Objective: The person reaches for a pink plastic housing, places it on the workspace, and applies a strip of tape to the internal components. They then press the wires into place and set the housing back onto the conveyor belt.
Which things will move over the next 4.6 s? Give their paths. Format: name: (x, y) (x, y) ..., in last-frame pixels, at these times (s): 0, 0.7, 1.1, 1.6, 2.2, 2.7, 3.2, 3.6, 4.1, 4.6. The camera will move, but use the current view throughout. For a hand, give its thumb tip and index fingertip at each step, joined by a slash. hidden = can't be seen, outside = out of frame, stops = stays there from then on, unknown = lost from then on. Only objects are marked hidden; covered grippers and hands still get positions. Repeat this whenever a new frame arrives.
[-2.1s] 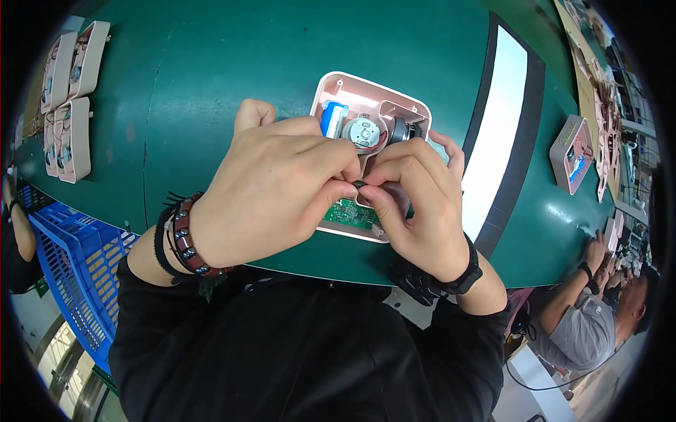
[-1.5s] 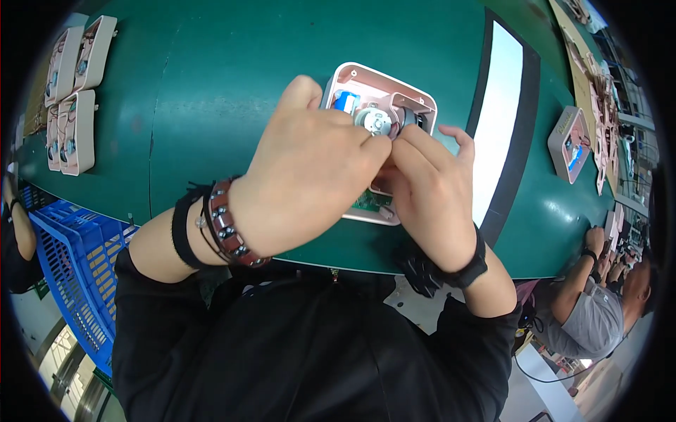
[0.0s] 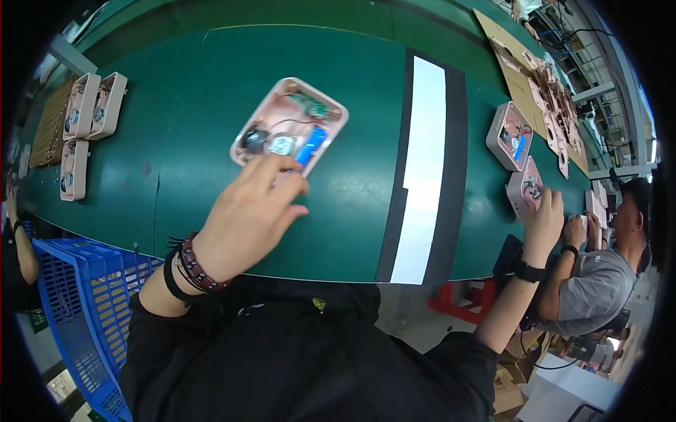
pink plastic housing with electronics: (289, 132) (317, 173) stops
short black tape strip: hidden hidden (436, 197) (325, 84) (372, 94) (341, 105) (334, 107) (332, 161) (326, 166) (328, 166)
white backing sheet with black tape: (425, 169) (425, 169) (431, 161) (430, 143) stops
left hand: (290, 206)/(291, 185) (299, 241)/(304, 225) (283, 161)/(279, 139) (306, 158)/(304, 148) (308, 166)/(307, 156) (311, 171)/(306, 161) stops
right hand: (523, 203)/(532, 193) (410, 196)/(414, 187) (433, 200)/(439, 193) (341, 172)/(320, 106) (332, 178)/(340, 106) (333, 169)/(327, 111) (333, 167)/(327, 122) (335, 162)/(348, 151) (333, 170)/(332, 138) (338, 167)/(335, 149)

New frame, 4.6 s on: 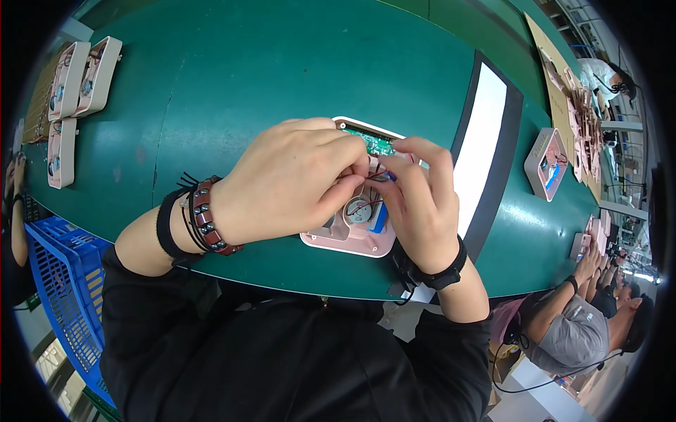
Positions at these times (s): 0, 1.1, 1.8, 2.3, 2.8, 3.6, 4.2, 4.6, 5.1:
pink plastic housing with electronics: (360, 187) (360, 187) (360, 187) (360, 187) (360, 187) (360, 187) (360, 187) (350, 177) (438, 196)
short black tape strip: (375, 178) (376, 172) (373, 178) hidden hidden (362, 184) (360, 166) hidden hidden
left hand: (350, 179)/(347, 173) (353, 172)/(355, 169) (349, 174)/(354, 172) (351, 175)/(359, 175) (350, 175)/(351, 174) (344, 181)/(342, 178) (342, 165)/(343, 163) (340, 163)/(344, 155) (151, 32)/(137, 17)
right hand: (382, 177)/(388, 161) (376, 175)/(384, 168) (380, 178)/(378, 171) (378, 176)/(379, 171) (376, 176)/(378, 171) (371, 186)/(376, 179) (371, 173)/(376, 166) (379, 165)/(385, 154) (446, 257)/(452, 249)

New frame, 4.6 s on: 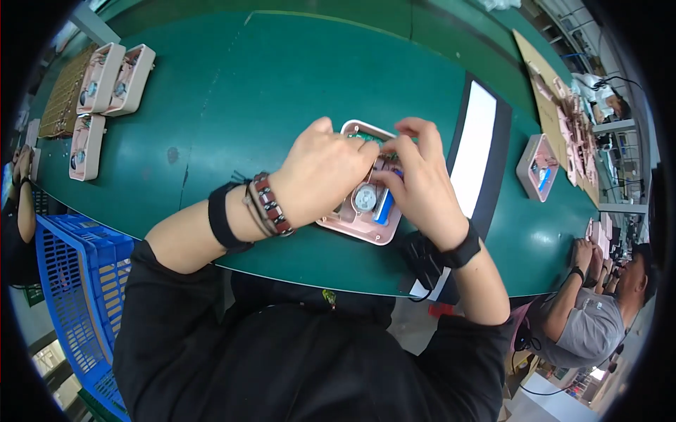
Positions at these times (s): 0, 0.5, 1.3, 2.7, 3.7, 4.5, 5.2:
pink plastic housing with electronics: (365, 183) (439, 195) (548, 215) stops
pink plastic housing with electronics: (99, 78) (99, 78) (228, 45) (371, 203) stops
short black tape strip: hidden hidden hidden (459, 228) (398, 138) (390, 167) (383, 191)
white backing sheet with black tape: (472, 179) (472, 179) (472, 179) (466, 198) (474, 176) stops
left hand: (355, 174)/(359, 167) (187, 48)/(175, 32) (210, 68)/(216, 29) (386, 251)/(389, 246) (358, 176)/(362, 161) (361, 194)/(360, 187) (363, 189)/(364, 183)
right hand: (388, 176)/(393, 165) (450, 256)/(454, 247) (537, 237)/(543, 233) (450, 227)/(455, 215) (383, 186)/(398, 145) (395, 192)/(399, 155) (390, 186)/(393, 181)

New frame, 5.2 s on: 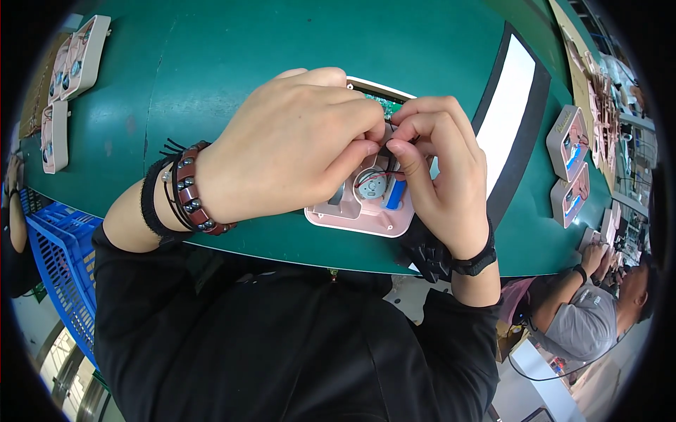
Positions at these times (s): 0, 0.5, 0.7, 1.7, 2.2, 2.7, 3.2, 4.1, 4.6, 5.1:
short black tape strip: (387, 146) (388, 144) (388, 148) (387, 150) (383, 145) (386, 150) hidden hidden (378, 143) (378, 133)
right hand: (396, 139)/(402, 134) (397, 138)/(405, 123) (399, 147)/(406, 133) (386, 150)/(400, 143) (382, 151)/(395, 139) (385, 151)/(394, 143) (382, 147)/(395, 135) (380, 148)/(392, 141) (374, 142)/(387, 134) (377, 141)/(387, 132)

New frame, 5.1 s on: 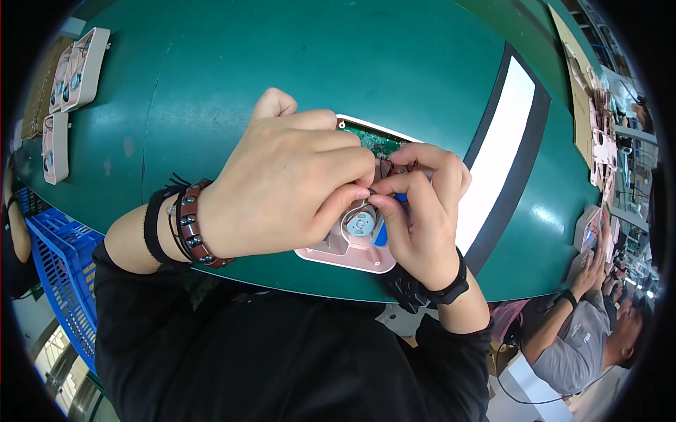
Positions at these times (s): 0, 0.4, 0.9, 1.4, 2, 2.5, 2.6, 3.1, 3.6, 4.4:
pink plastic housing with electronics: (361, 194) (361, 194) (363, 184) (383, 178) (566, 214) (573, 235) stops
pink plastic housing with electronics: (86, 69) (86, 69) (86, 69) (68, 83) (143, 48) (317, 153) (319, 155) (333, 176) (326, 182) (321, 212)
short black tape strip: hidden hidden hidden hidden hidden hidden hidden (429, 258) (434, 264) (429, 83)
white backing sheet with black tape: (500, 161) (500, 161) (500, 161) (500, 161) (500, 161) (500, 161) (500, 161) (500, 161) (500, 161) (502, 219)
left hand: (348, 191)/(345, 187) (346, 184)/(344, 183) (347, 169)/(350, 173) (107, 47)/(94, 34) (143, 73)/(134, 59) (321, 210)/(333, 157) (300, 196)/(312, 133) (287, 199)/(326, 150) (329, 146)/(362, 116) (290, 207)/(287, 195)
right hand: (371, 196)/(382, 190) (373, 193)/(379, 188) (379, 176)/(386, 174) (372, 267)/(373, 258) (553, 245)/(561, 242) (412, 267)/(434, 254) (414, 266)/(435, 257) (433, 268)/(440, 265) (439, 268)/(447, 266) (376, 198)/(408, 103)

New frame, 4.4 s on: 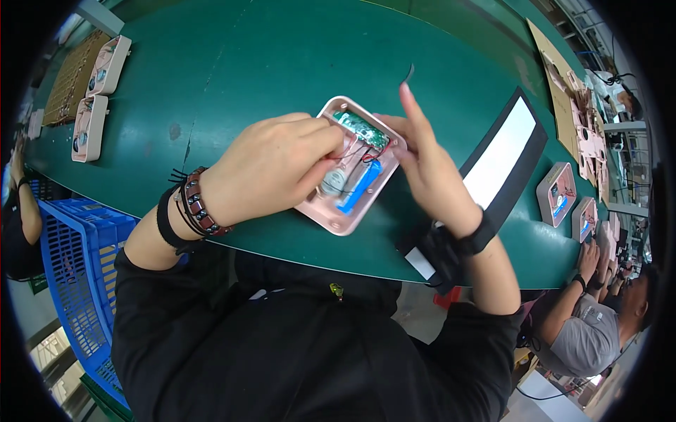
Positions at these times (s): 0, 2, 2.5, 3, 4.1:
pink plastic housing with electronics: (346, 166) (355, 178) stops
short black tape strip: (409, 74) (386, 104) (364, 117) (367, 165) (363, 171)
left hand: (325, 158)/(325, 146) (340, 178)/(338, 164) (336, 170)/(336, 163) (337, 167)/(334, 161) (343, 171)/(336, 167)
right hand: (384, 159)/(397, 85) (363, 169)/(367, 111) (367, 167)/(363, 126) (377, 162)/(359, 133) (368, 180)/(373, 159)

